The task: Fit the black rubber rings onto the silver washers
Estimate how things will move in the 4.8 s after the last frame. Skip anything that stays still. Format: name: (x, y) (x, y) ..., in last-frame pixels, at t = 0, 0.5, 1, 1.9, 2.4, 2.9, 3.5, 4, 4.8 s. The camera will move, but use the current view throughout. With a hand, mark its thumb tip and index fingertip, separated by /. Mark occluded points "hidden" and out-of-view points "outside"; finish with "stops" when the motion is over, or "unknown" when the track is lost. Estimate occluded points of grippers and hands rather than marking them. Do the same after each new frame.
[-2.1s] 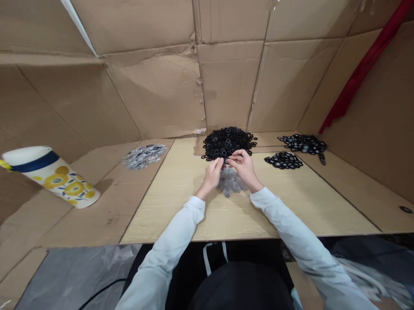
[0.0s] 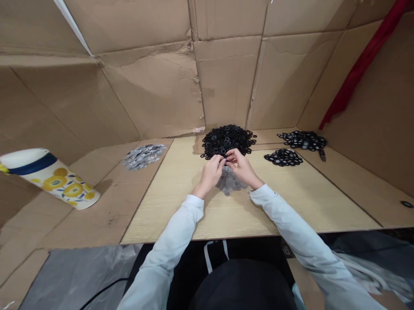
black rubber ring: (226, 160) (228, 160) (247, 165) hidden hidden hidden hidden hidden hidden
left hand: (225, 161)/(226, 163) (226, 162)/(228, 165) (225, 166)/(218, 155) (227, 166)/(220, 147) (224, 165)/(222, 157) (218, 158)/(218, 155) (216, 157)/(219, 153) (218, 157)/(220, 154) (215, 153)/(224, 152)
right hand: (227, 163)/(226, 156) (229, 163)/(228, 154) (246, 165)/(246, 163) (225, 173)/(222, 167) (227, 167)/(225, 161) (224, 170)/(221, 164) (224, 171)/(220, 162) (228, 165)/(226, 158) (229, 163)/(228, 155)

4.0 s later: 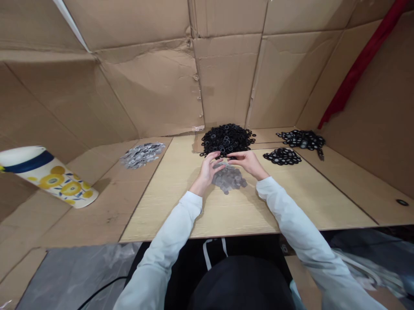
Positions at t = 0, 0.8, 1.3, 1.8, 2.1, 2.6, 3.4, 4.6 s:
left hand: (217, 155)/(219, 153) (215, 152)/(223, 150) (224, 160)/(224, 164) (221, 159)/(219, 162) (220, 160)/(220, 162) (226, 162)/(226, 164) (226, 160)/(225, 165) (226, 158)/(225, 166)
right hand: (227, 164)/(225, 157) (229, 162)/(227, 154) (224, 170)/(222, 153) (224, 179)/(226, 178) (226, 171)/(228, 168) (227, 160)/(229, 160) (225, 159)/(231, 153) (226, 160)/(230, 152)

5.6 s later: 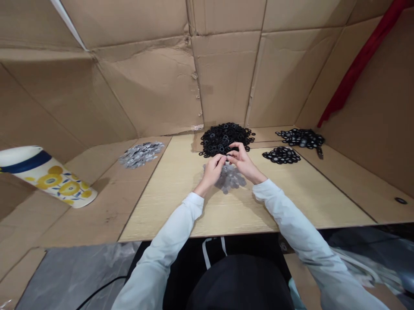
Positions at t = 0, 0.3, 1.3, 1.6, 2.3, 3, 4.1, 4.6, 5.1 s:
black rubber ring: (226, 157) (226, 157) (224, 157) (231, 159) (226, 162) (227, 164) (221, 161) (221, 163) (224, 163)
left hand: (226, 157)/(225, 164) (225, 157)/(224, 165) (222, 156)/(223, 161) (222, 160)/(221, 154) (227, 166)/(231, 166) (223, 164)/(221, 151) (222, 161)/(222, 164) (221, 163)/(222, 162) (224, 162)/(226, 164)
right hand: (226, 158)/(230, 148) (225, 159)/(230, 151) (225, 159)/(229, 151) (229, 161)/(234, 156) (231, 166)/(223, 161) (232, 165)/(228, 160) (225, 173)/(226, 173) (228, 163)/(227, 164) (224, 163)/(226, 163)

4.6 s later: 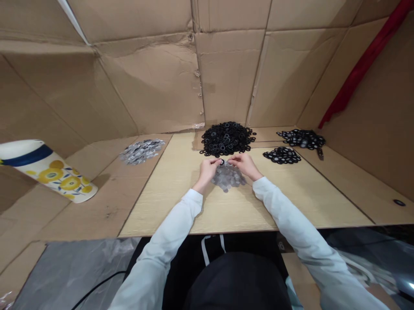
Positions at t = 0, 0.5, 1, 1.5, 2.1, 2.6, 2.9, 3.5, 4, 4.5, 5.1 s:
right hand: (229, 162)/(227, 162) (225, 161)/(227, 161) (225, 159)/(230, 155) (223, 157)/(228, 153) (228, 161)/(227, 154) (224, 159)/(227, 153) (223, 161)/(224, 155) (226, 157)/(232, 153) stops

